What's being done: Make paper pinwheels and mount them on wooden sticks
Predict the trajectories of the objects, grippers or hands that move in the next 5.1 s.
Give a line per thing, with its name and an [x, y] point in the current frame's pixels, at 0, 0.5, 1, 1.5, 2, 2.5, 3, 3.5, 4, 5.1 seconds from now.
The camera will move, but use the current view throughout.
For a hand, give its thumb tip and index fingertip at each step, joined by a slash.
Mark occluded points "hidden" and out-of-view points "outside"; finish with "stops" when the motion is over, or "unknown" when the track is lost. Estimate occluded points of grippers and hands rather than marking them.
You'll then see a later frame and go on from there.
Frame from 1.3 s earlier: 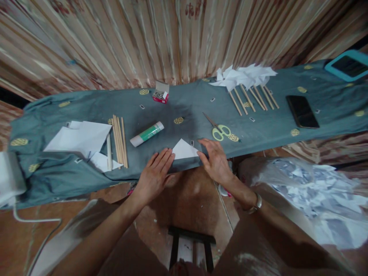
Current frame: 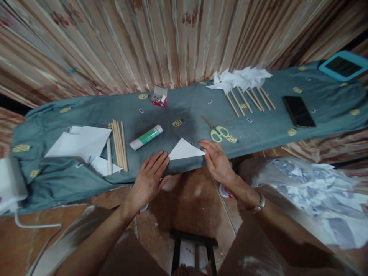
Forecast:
creased white paper square: [185, 150] [184, 151] [177, 148] [167, 137] [174, 143] [181, 142] [188, 142] [180, 137] [170, 131] [162, 129]
green-handled scissors: [215, 130] [215, 130] [215, 130] [215, 130] [215, 130] [215, 130] [215, 130] [213, 130] [206, 128] [193, 130]
left hand: [168, 174]/[171, 159] [169, 173]/[170, 160] [169, 169]/[169, 157] [159, 144]/[161, 139] [159, 138]/[166, 136] [168, 132]/[168, 132] [183, 140]/[178, 133] [172, 131]/[173, 134] [165, 128]/[162, 126] [158, 128]/[156, 127]
right hand: [205, 152]/[196, 145] [200, 138]/[192, 141] [181, 148]/[183, 143] [174, 138]/[176, 132] [182, 131]/[179, 144] [186, 133]/[181, 139] [197, 125]/[192, 130] [215, 130]/[214, 127] [205, 129]/[206, 128] [191, 129]/[186, 129]

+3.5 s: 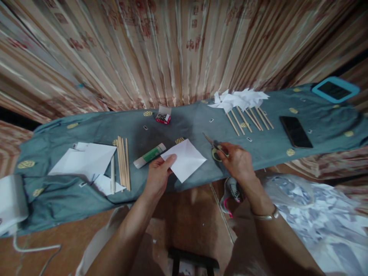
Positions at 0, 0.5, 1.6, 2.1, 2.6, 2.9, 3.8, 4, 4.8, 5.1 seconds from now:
creased white paper square: [185, 159] [176, 155] [168, 152] [159, 145] [160, 144] [159, 145] [160, 145] stops
green-handled scissors: [216, 148] [209, 146] [197, 151] [180, 179] stops
left hand: [178, 155]/[178, 155] [171, 153]/[168, 148] [165, 152]/[162, 149] [154, 147]/[153, 145] [155, 146]/[154, 146] [154, 146]/[153, 145] [156, 147]/[155, 147] [157, 148]/[156, 148] stops
right hand: [218, 151]/[217, 147] [209, 150]/[209, 148] [197, 155]/[191, 151] [180, 190]/[171, 179] [178, 190]/[170, 179] [177, 191]/[171, 178] [175, 189]/[171, 179] stops

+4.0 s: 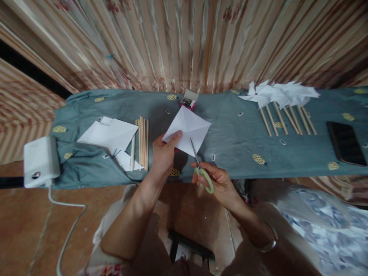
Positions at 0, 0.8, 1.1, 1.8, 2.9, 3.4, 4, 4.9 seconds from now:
creased white paper square: [187, 130] [188, 131] [188, 131] [188, 132] [204, 151] [215, 149] [205, 147] [191, 138]
green-handled scissors: [198, 166] [198, 166] [199, 166] [199, 166] [244, 144] [237, 146] [228, 148] [211, 173]
left hand: [184, 131]/[180, 132] [184, 132]/[181, 132] [184, 132]/[181, 134] [184, 133]/[181, 133] [202, 148]/[199, 148] [207, 149]/[211, 147] [210, 154]/[204, 160] [195, 144]/[192, 147]
right hand: [197, 177]/[192, 166] [196, 177]/[193, 166] [196, 176]/[192, 167] [195, 177]/[193, 167] [230, 155]/[234, 143] [222, 156]/[230, 146] [216, 156]/[218, 150] [211, 187]/[203, 178]

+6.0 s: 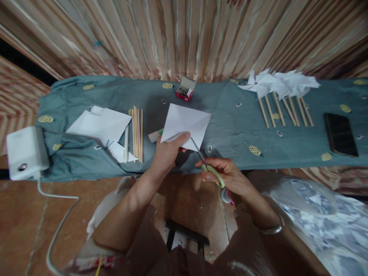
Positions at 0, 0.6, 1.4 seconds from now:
left hand: [190, 134]/[186, 137] [193, 140]/[188, 135] [195, 142]/[190, 139]

